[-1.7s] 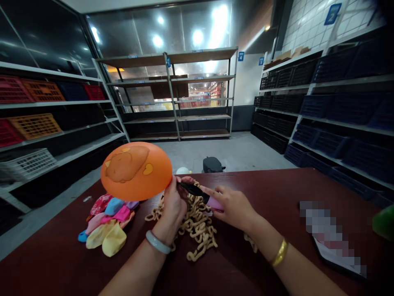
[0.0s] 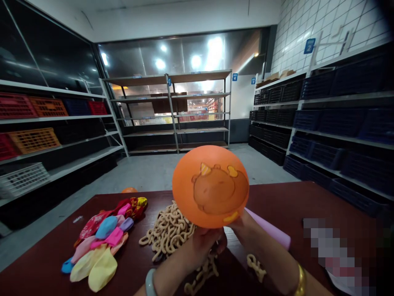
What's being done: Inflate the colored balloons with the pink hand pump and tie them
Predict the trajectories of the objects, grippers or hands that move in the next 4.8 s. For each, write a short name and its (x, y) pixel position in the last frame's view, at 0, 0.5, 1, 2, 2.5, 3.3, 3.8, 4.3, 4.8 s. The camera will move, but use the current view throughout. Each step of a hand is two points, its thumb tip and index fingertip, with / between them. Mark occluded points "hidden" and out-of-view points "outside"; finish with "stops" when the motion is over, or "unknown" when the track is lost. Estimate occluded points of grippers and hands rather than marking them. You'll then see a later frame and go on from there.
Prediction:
orange balloon with bear print: (211, 187) (227, 169) (209, 177) (221, 168) (195, 162) (186, 172) (193, 173) (210, 178) (208, 181)
tan elastic tie: (256, 267) (256, 267) (256, 267) (256, 267) (245, 243) (215, 203) (207, 203) (200, 204) (193, 205)
left hand: (224, 225)/(220, 246) (219, 214)/(223, 229) (222, 218)/(220, 219) (207, 207)/(206, 212) (207, 208)/(205, 214) (196, 200)/(195, 203) (200, 202)/(201, 204) (208, 206)/(207, 209) (214, 216)/(210, 216)
right hand: (216, 220)/(209, 217) (226, 201)/(225, 208) (214, 213)/(218, 219) (250, 248)/(249, 250) (241, 237)/(243, 243) (217, 203)/(212, 193) (216, 201)/(210, 207) (205, 215)/(205, 216) (207, 220)/(197, 203)

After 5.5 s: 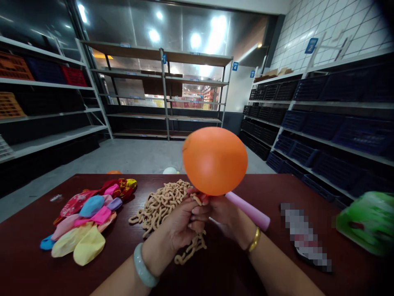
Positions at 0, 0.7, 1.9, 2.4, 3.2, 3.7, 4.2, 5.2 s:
orange balloon with bear print: (215, 161) (202, 165) (199, 161) (195, 157) (198, 158) (197, 157) (197, 159) (194, 157)
tan elastic tie: (197, 199) (193, 193) (196, 198) (198, 194) (199, 195) (196, 196) (196, 196) (202, 193)
left hand: (206, 204)/(202, 202) (195, 184)/(193, 193) (194, 196)/(199, 194) (196, 191)/(200, 191) (197, 191)/(201, 192) (198, 192)/(201, 192) (195, 194)/(199, 189) (200, 192)/(202, 197)
right hand: (199, 203)/(198, 201) (197, 192)/(197, 197) (199, 193)/(198, 192) (201, 190)/(200, 193) (203, 189)/(203, 191) (200, 192)/(198, 194) (197, 193)/(196, 191) (207, 183)/(207, 185)

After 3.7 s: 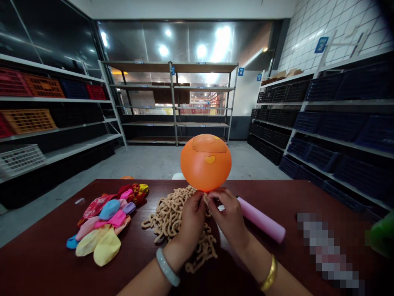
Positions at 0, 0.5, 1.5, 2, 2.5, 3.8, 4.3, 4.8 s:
red balloon with white pattern: (95, 207) (95, 207) (95, 207) (95, 207) (95, 207) (95, 207) (90, 213) (143, 164)
tan elastic tie: (206, 201) (206, 202) (212, 199) (219, 199) (207, 199) hidden hidden hidden
left hand: (207, 198)/(211, 198) (205, 199)/(209, 195) (210, 198)/(212, 203) (218, 199)/(217, 206) (209, 198)/(212, 201) (181, 202)/(182, 194) (156, 190)/(156, 183) (156, 182)/(142, 177)
right hand: (210, 198)/(208, 200) (207, 199)/(206, 197) (217, 189)/(216, 191) (224, 183)/(222, 188) (207, 194)/(208, 198) unknown

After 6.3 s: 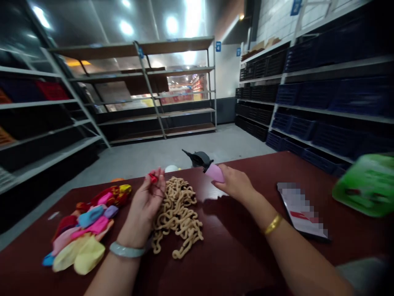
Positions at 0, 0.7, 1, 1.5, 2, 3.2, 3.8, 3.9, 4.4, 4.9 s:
pink hand pump: (217, 173) (202, 194) (203, 193) (204, 190) (204, 191) (201, 195) (201, 196) (201, 196) (202, 196) (198, 199)
red balloon with white pattern: (153, 177) (151, 177) (156, 179) (155, 179) (162, 180) (149, 186) (142, 186) (137, 187) (148, 188) (147, 190)
left hand: (149, 177)/(150, 172) (154, 174)/(156, 172) (166, 176)/(164, 174) (167, 177)/(163, 174) (173, 179)/(171, 175) (165, 178)/(162, 173) (146, 177)/(152, 168) (147, 177)/(150, 168) (166, 179)/(163, 174) (163, 179)/(162, 179)
right hand: (215, 184)/(218, 172) (201, 202)/(203, 191) (203, 201)/(204, 190) (203, 197)/(204, 187) (203, 197)/(204, 185) (201, 202)/(201, 192) (200, 204)/(199, 193) (200, 204)/(199, 193) (200, 204)/(200, 194) (198, 207)/(197, 196)

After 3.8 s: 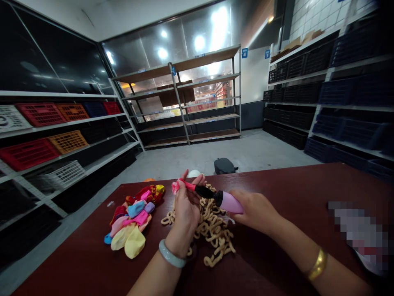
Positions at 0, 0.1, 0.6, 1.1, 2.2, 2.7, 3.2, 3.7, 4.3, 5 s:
pink hand pump: (233, 204) (233, 205) (234, 204) (230, 206) (232, 207) (232, 204) (235, 204) (232, 205) (230, 206) (228, 198)
red balloon with white pattern: (179, 187) (174, 187) (184, 190) (182, 191) (175, 180) (179, 184) (183, 185) (182, 192) (182, 191) (153, 181)
left hand: (183, 179)/(187, 171) (185, 179)/(185, 171) (200, 182)/(196, 177) (198, 182)/(196, 182) (201, 183)/(206, 183) (191, 181)/(201, 180) (203, 184)/(206, 182) (198, 185)/(197, 180) (198, 182)/(201, 184) (176, 175)/(178, 180)
right hand: (232, 212)/(231, 200) (232, 213)/(231, 201) (232, 212)/(232, 201) (230, 215)/(228, 203) (231, 215)/(231, 205) (229, 214)/(229, 202) (231, 215)/(232, 205) (232, 213)/(230, 200) (231, 213)/(227, 198) (232, 204)/(226, 185)

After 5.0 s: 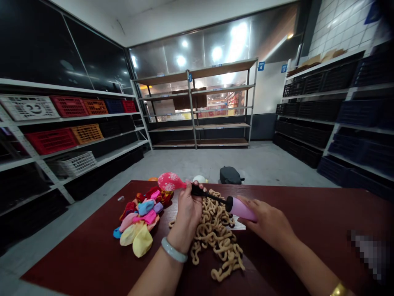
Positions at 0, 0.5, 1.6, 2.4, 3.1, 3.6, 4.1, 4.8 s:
pink hand pump: (241, 210) (242, 213) (239, 222) (241, 223) (241, 221) (242, 216) (242, 217) (243, 212)
red balloon with white pattern: (169, 182) (181, 187) (190, 187) (193, 186) (193, 192) (167, 176) (187, 183) (192, 188)
left hand: (191, 179)/(192, 185) (203, 186)/(209, 188) (202, 185)/(208, 190) (206, 185)/(210, 187) (210, 187)/(212, 194) (186, 177)/(188, 181) (209, 187)/(212, 192) (211, 185)/(212, 187)
right hand: (243, 217)/(238, 196) (241, 220)/(237, 199) (234, 228)/(229, 217) (236, 226)/(230, 217) (236, 228)/(232, 216) (244, 227)/(239, 213) (237, 225)/(235, 214) (239, 222)/(237, 207)

